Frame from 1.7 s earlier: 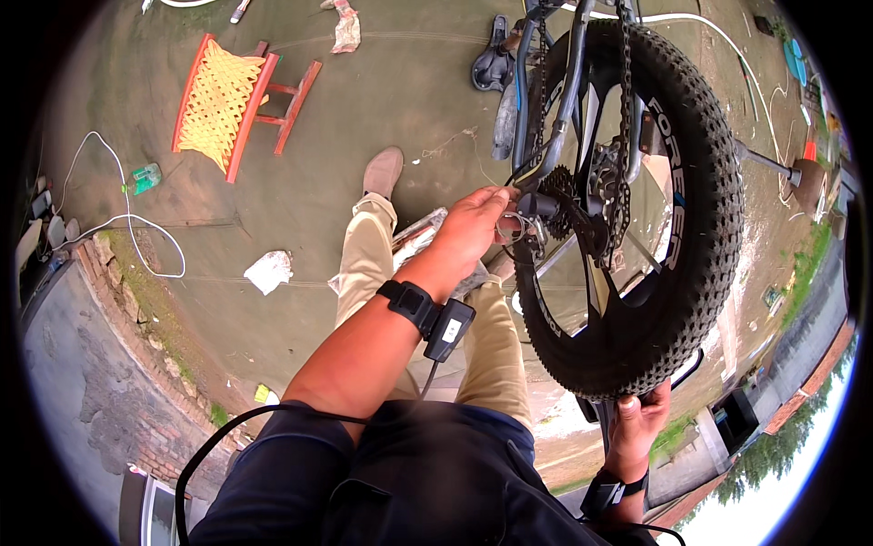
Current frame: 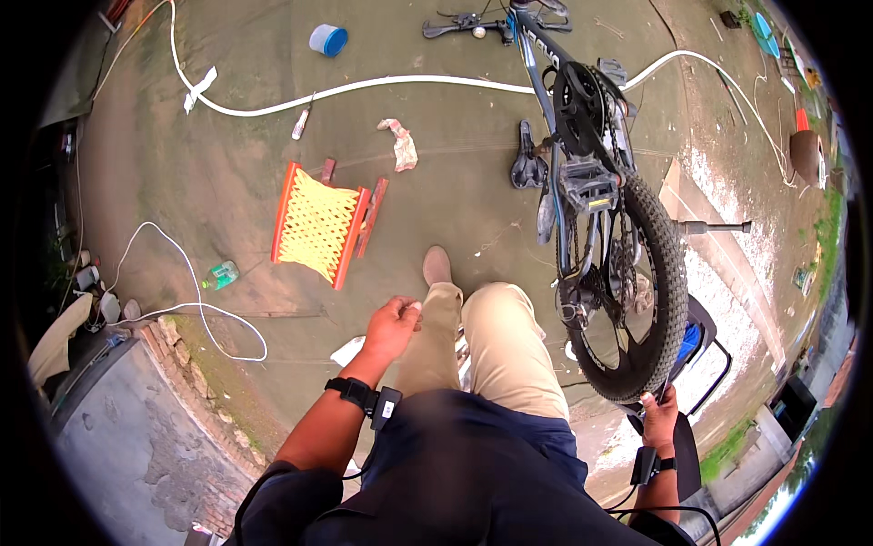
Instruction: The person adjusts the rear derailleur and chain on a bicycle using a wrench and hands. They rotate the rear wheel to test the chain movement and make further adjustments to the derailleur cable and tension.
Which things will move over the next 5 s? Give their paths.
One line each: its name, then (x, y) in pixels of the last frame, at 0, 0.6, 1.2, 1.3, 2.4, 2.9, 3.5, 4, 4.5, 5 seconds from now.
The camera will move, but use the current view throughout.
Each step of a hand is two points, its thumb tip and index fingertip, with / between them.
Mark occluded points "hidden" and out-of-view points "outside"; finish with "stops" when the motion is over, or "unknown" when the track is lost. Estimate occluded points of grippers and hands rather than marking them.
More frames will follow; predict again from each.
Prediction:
silver open-end wrench: hidden (647, 405) (504, 340) (493, 321) (507, 236) (521, 236) stops
black rear bicycle wheel: (625, 289) (608, 286) (607, 263) stops
black rear derailleur: (573, 298) (573, 298) (573, 298) (573, 298) (573, 298) (581, 302) (585, 302) stops
left hand: (410, 303)/(409, 304) (477, 233)/(467, 233) (473, 297)/(468, 297) (482, 299)/(477, 302) (515, 244)/(514, 244) (524, 242)/(523, 243) stops
right hand: (643, 396)/(652, 382) (626, 410)/(639, 404) (499, 349)/(484, 338) (490, 330)/(473, 321) (512, 294)/(515, 290) (575, 291)/(578, 296) stops

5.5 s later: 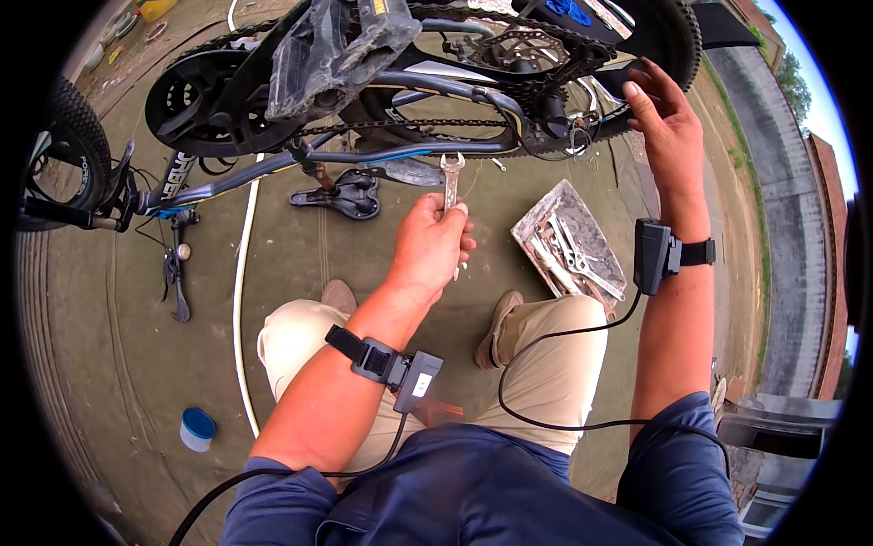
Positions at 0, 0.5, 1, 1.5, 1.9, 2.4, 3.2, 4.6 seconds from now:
left hand: (461, 203)/(460, 209) (463, 196)/(463, 203) (465, 197)/(463, 202) (472, 201)/(469, 204) (468, 206)/(465, 206) (471, 207)/(468, 207) (468, 206)/(465, 208) (459, 221)/(456, 222)
right hand: (628, 83)/(638, 64) (583, 42)/(586, 32) (569, 35)/(571, 22) (568, 111)/(580, 102) (599, 115)/(602, 109) (578, 155)/(557, 148) (592, 125)/(589, 116) (578, 120)/(565, 106)

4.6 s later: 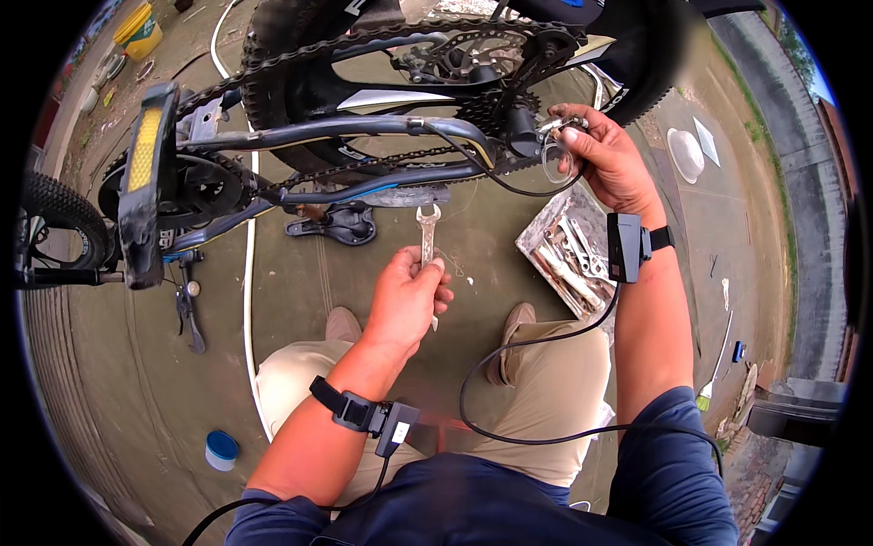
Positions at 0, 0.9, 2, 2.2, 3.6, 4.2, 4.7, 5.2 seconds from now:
silver open-end wrench: (427, 262) (433, 265) (421, 271) (417, 272) (401, 316) stops
black rear derailleur: (535, 123) (549, 167) (513, 141) (506, 134) (478, 104) (472, 100) (468, 101) (481, 101)
left hand: (439, 260)/(439, 258) (443, 269)/(441, 272) (434, 271)/(429, 268) (431, 272)/(426, 269) (407, 315)/(407, 317) (412, 310)/(411, 314) (418, 308)/(415, 310) (416, 315)/(413, 314)
right hand: (568, 130)/(552, 111) (592, 157)/(547, 161) (557, 160)/(523, 152) (544, 156)/(519, 149) (524, 149)/(505, 129) (517, 149)/(500, 129) (512, 149)/(497, 131) (520, 152)/(500, 129)

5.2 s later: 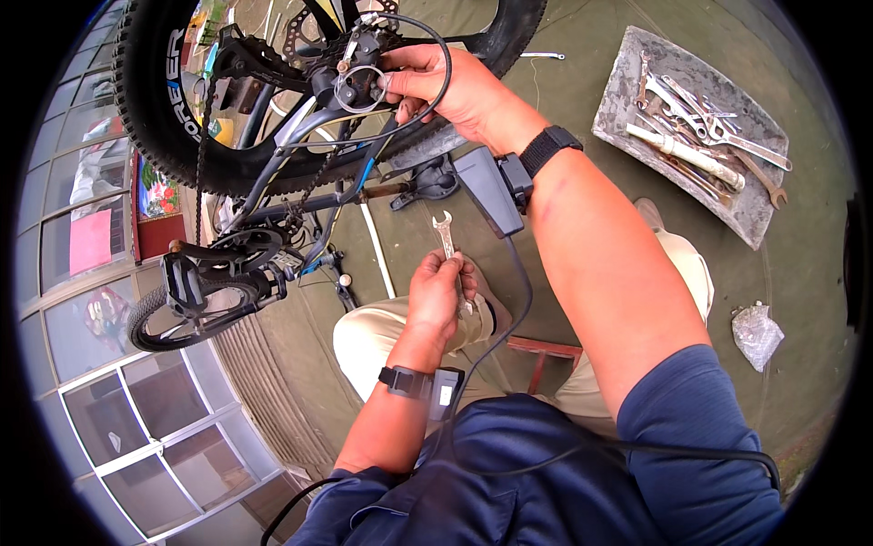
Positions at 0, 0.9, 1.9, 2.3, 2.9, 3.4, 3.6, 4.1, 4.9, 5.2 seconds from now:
silver open-end wrench: (450, 255) (442, 272) (402, 250) (411, 257) (412, 254) (410, 254) (408, 253) (401, 254) stops
black rear derailleur: (348, 66) (353, 61) (354, 70) (358, 69) (354, 61) (356, 57) (358, 56) (364, 42) (375, 34) (379, 33)
left hand: (457, 255)/(462, 253) (449, 270)/(454, 266) (409, 245)/(414, 238) (417, 256)/(422, 247) (417, 253)/(425, 243) (413, 250)/(422, 239) (408, 251)/(419, 239) (397, 254)/(410, 241) stops
right hand: (383, 83)/(373, 72) (375, 78)/(377, 70) (435, 25)/outside (381, 87)/(338, 35) (375, 82)/(352, 43) (375, 84)/(342, 40) (376, 100)/(345, 35) (368, 82)/(378, 22) (389, 43)/(386, 12) (400, 34)/(387, 14)

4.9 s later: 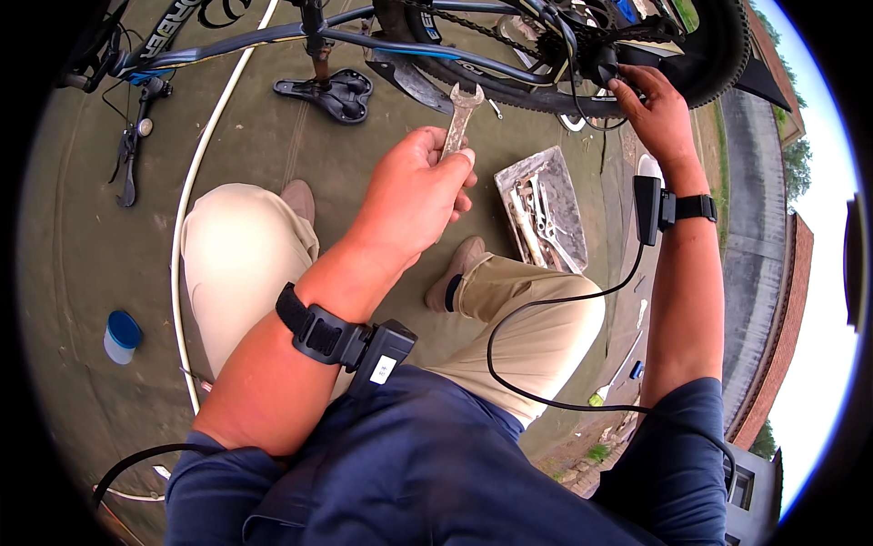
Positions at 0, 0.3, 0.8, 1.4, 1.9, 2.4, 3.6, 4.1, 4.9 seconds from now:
silver open-end wrench: (450, 150) (451, 153) (460, 159) (517, 101) (526, 27) (537, 15) (521, 23) (520, 10) outside
black rear bicycle wheel: (566, 30) (566, 30) (566, 30) (566, 30) (566, 30) (566, 30) (566, 30) outside outside
black rear derailleur: (606, 57) (603, 58) (612, 64) (608, 62) (597, 63) (593, 71) (624, 58) (621, 65) (621, 65)
left hand: (468, 152)/(468, 155) (470, 154)/(469, 157) (458, 165)/(459, 161) (511, 107)/(502, 114) (523, 41)/(512, 39) (533, 29)/(521, 33) (531, 41)/(513, 57) (529, 29)/(513, 49) (538, 12)/(529, 17)
right hand: (616, 81)/(622, 67) (619, 85)/(620, 67) (634, 103)/(651, 88) (623, 119)/(604, 110) (627, 112)/(605, 92) (630, 98)/(607, 86) (704, 53)/(672, 41) (746, 26)/outside (763, 71)/(705, 2)

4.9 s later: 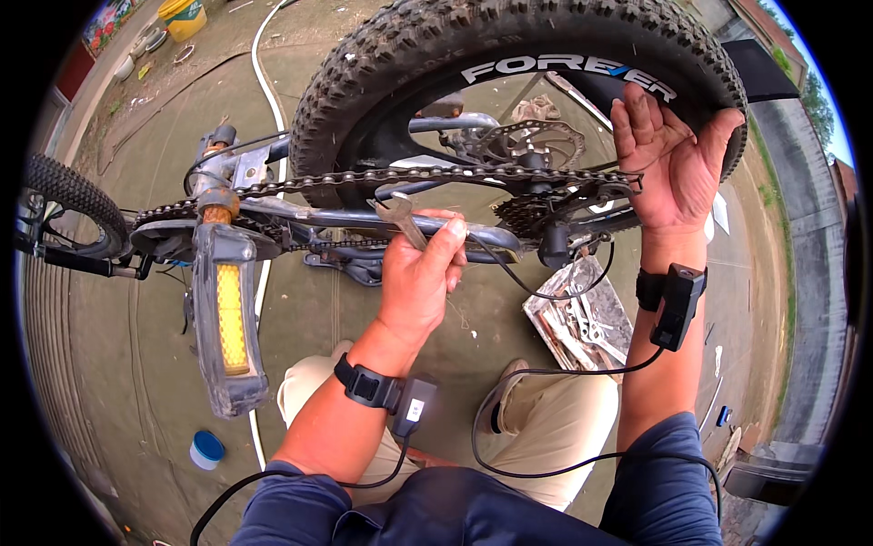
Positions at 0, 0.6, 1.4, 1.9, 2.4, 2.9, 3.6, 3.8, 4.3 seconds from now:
silver open-end wrench: (413, 233) (413, 234) (423, 252) (453, 274) (449, 260) (487, 307) (456, 366) stops
black rear derailleur: (570, 225) (570, 225) (570, 225) (570, 225) (570, 225) (564, 220) (558, 227) (553, 226) (471, 188)
bicycle chain: (416, 173) (416, 173) (416, 173) (416, 173) (416, 173) (416, 173) (416, 173) (418, 197) (348, 218)
left hand: (454, 222)/(456, 218) (454, 222)/(457, 222) (476, 240)/(474, 227) (475, 267)/(475, 268) (464, 256)/(460, 255) (484, 313)/(474, 315) (491, 305)/(485, 299) (473, 257)/(470, 255) (489, 260)/(485, 247)
right hand: (741, 127)/(643, 75) (739, 165)/(690, 115) (708, 115)/(735, 97) (655, 88)/(679, 33) (684, 128)/(724, 80) (580, 177)/(611, 150) (567, 173)/(605, 142) (547, 179)/(579, 141) (493, 204)/(476, 168)

